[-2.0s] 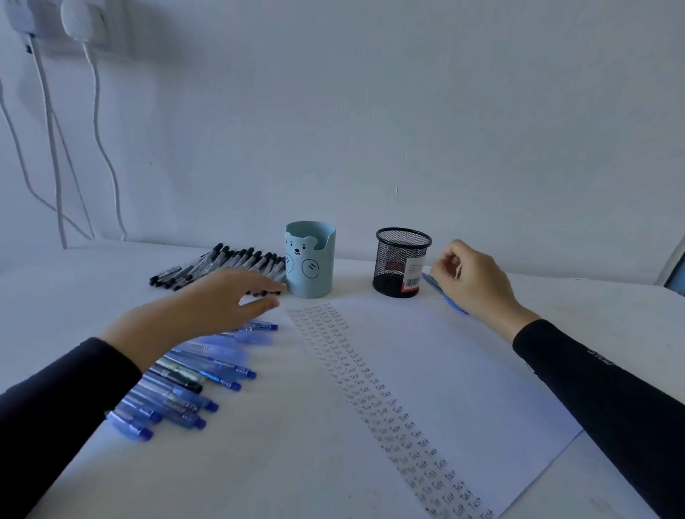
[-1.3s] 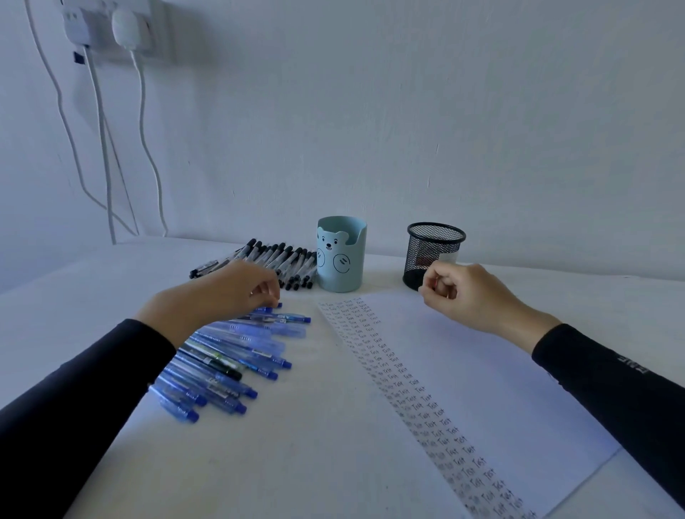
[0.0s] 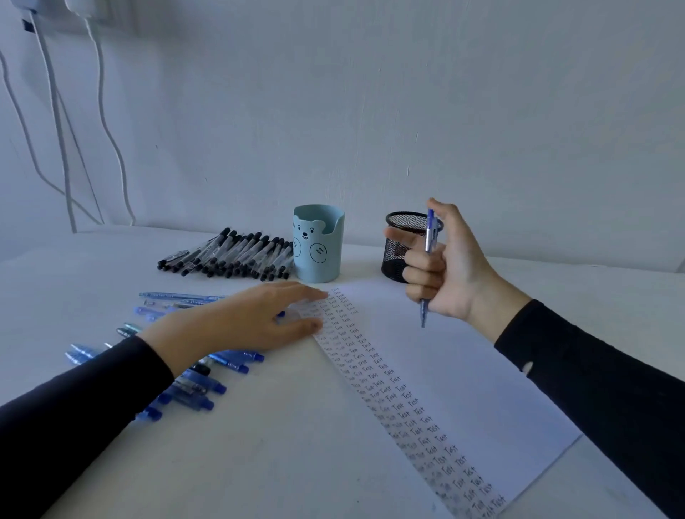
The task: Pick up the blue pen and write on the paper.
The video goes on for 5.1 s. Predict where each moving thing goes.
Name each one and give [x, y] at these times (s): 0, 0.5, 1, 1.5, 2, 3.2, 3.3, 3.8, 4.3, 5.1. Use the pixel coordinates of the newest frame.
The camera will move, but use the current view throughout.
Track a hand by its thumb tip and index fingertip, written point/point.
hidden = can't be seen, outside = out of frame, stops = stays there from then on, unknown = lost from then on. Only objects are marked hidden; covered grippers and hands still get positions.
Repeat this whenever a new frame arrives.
blue retractable pen: [427, 265] [418, 259] [400, 264] [384, 269] [387, 267] [395, 265] [401, 261] [411, 238] [440, 235] [457, 276]
right hand: [424, 201]/[387, 234] [403, 233]/[366, 237] [341, 277]/[363, 297] [344, 290]/[359, 307] [347, 289]/[365, 306] [356, 275]/[364, 300] [360, 259]/[365, 296] [403, 209]/[376, 227] [441, 215]/[430, 228] [457, 281]/[460, 286]

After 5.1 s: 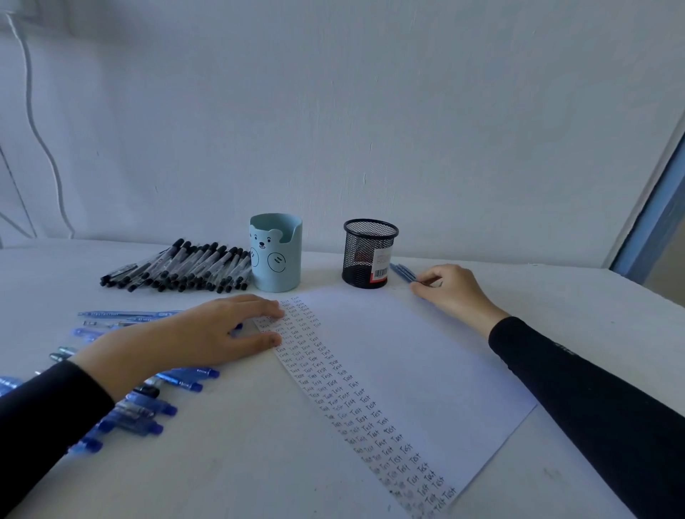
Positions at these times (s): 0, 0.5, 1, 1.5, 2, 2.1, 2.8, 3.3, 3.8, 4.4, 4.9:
blue retractable pen: [131, 315] [153, 319] [172, 322] [274, 331] [313, 288] [351, 278] [378, 282] [352, 276] [340, 279] stops
left hand: [279, 340]/[291, 313] [230, 305]/[240, 299] [196, 308]/[200, 309] [299, 309]/[306, 289] [252, 284]/[260, 282] [271, 306]/[276, 299] [281, 339]/[281, 306] stops
right hand: [413, 285]/[417, 289] [380, 263]/[387, 271] [359, 295]/[366, 299] [349, 294]/[355, 298] [342, 263]/[338, 270] [367, 238]/[358, 242] [362, 248]/[334, 262] [295, 292]/[321, 305] [306, 299]/[331, 314] stops

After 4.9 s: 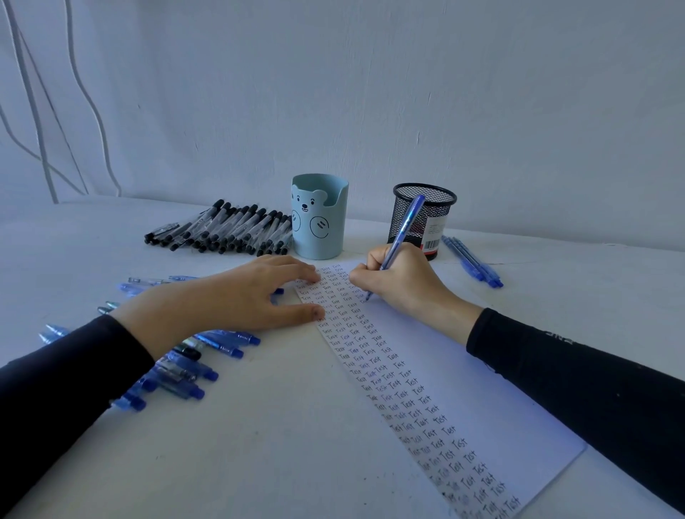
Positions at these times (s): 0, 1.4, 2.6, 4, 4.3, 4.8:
blue retractable pen: [396, 246] [463, 204] hidden hidden hidden hidden
blue retractable pen: hidden hidden [235, 289] [440, 256] [450, 264] [404, 252]
left hand: [322, 311]/[325, 278] [321, 315]/[325, 278] [270, 285]/[273, 280] [323, 317]/[328, 277] stops
right hand: [355, 270]/[382, 285] [463, 177]/[452, 190] [418, 265]/[410, 267] [440, 188]/[403, 202] [453, 193]/[411, 222] [376, 247]/[356, 252]

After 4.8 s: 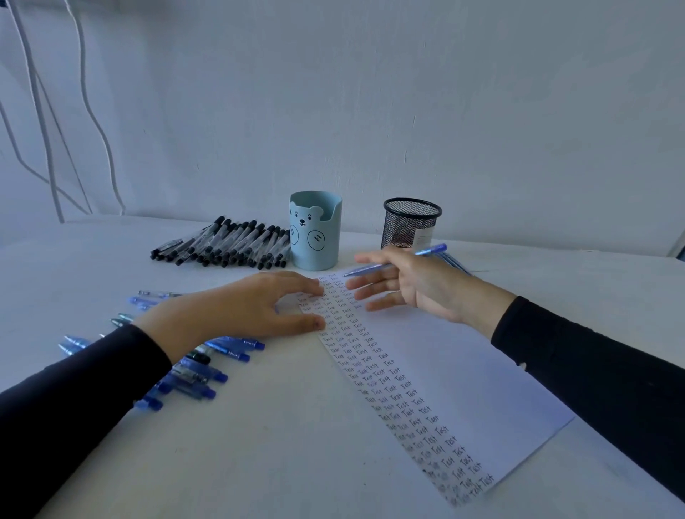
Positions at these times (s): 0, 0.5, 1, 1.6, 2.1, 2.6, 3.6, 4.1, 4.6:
blue retractable pen: [395, 261] [391, 260] [388, 262] [391, 261] [392, 259] [390, 243] [480, 204] [477, 270] [477, 273]
clear silver pen: [162, 293] [162, 293] [162, 293] [162, 293] [162, 293] [162, 293] [162, 293] [162, 293] [216, 300]
left hand: [321, 323]/[329, 288] [324, 322]/[329, 291] [323, 321]/[328, 291] [324, 323]/[329, 290] [322, 323]/[329, 290] [324, 324]/[330, 290] [326, 319]/[335, 286] [325, 322]/[334, 288] [265, 299]/[264, 296]
right hand: [369, 257]/[351, 263] [353, 280]/[371, 296] [351, 284]/[372, 299] [353, 284]/[376, 297] [359, 282]/[379, 296] [375, 223]/[371, 246] [484, 195]/[480, 196] [480, 269]/[491, 274] [394, 270]/[398, 273]

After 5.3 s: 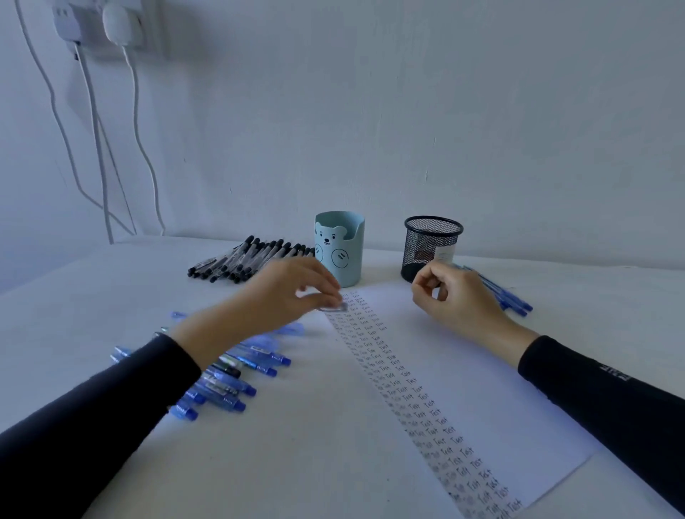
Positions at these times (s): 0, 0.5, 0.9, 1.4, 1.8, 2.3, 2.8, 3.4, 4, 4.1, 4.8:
clear silver pen: [319, 308] [338, 317] [421, 248] [446, 280] [432, 258] [424, 280] stops
clear pen cap: [333, 308] [370, 321] [404, 238] [396, 308] stops
left hand: [342, 307]/[341, 302] [302, 275]/[323, 276] [341, 317]/[343, 304] [345, 331]/[348, 302] stops
right hand: [413, 290]/[419, 292] [356, 327]/[366, 319] [408, 246]/[399, 241] [439, 282]/[444, 284] [395, 274]/[402, 286] [374, 292]/[393, 322] [373, 300]/[397, 326] stops

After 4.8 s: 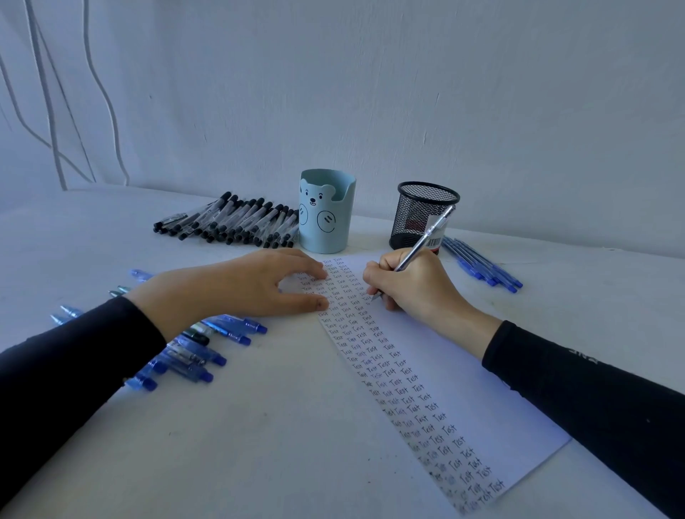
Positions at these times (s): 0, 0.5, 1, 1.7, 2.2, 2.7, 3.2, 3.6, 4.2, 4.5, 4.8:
clear silver pen: [414, 251] [415, 252] [415, 252] [451, 239] [433, 275] [411, 240] [495, 224] [508, 214] [496, 256] stops
clear pen cap: [385, 277] [385, 277] [385, 277] [385, 277] [385, 277] [382, 226] [476, 179] [493, 170] [471, 244] stops
left hand: [329, 300]/[334, 270] [327, 300]/[334, 270] [327, 302]/[334, 271] [330, 302]/[335, 271] [333, 300]/[336, 272] [332, 300]/[336, 272] [332, 300]/[338, 273] [332, 302]/[340, 272] [330, 303]/[340, 272] [330, 284]/[337, 267] [262, 281]/[263, 280]
right hand: [365, 267]/[387, 295] [367, 268]/[391, 294] [365, 267]/[384, 294] [432, 235]/[418, 214] [431, 274]/[416, 276] [402, 241]/[389, 240] [471, 176]/[482, 214] [482, 153]/[481, 197] [491, 252]/[495, 260] [486, 213]/[479, 224] [402, 251]/[399, 261]

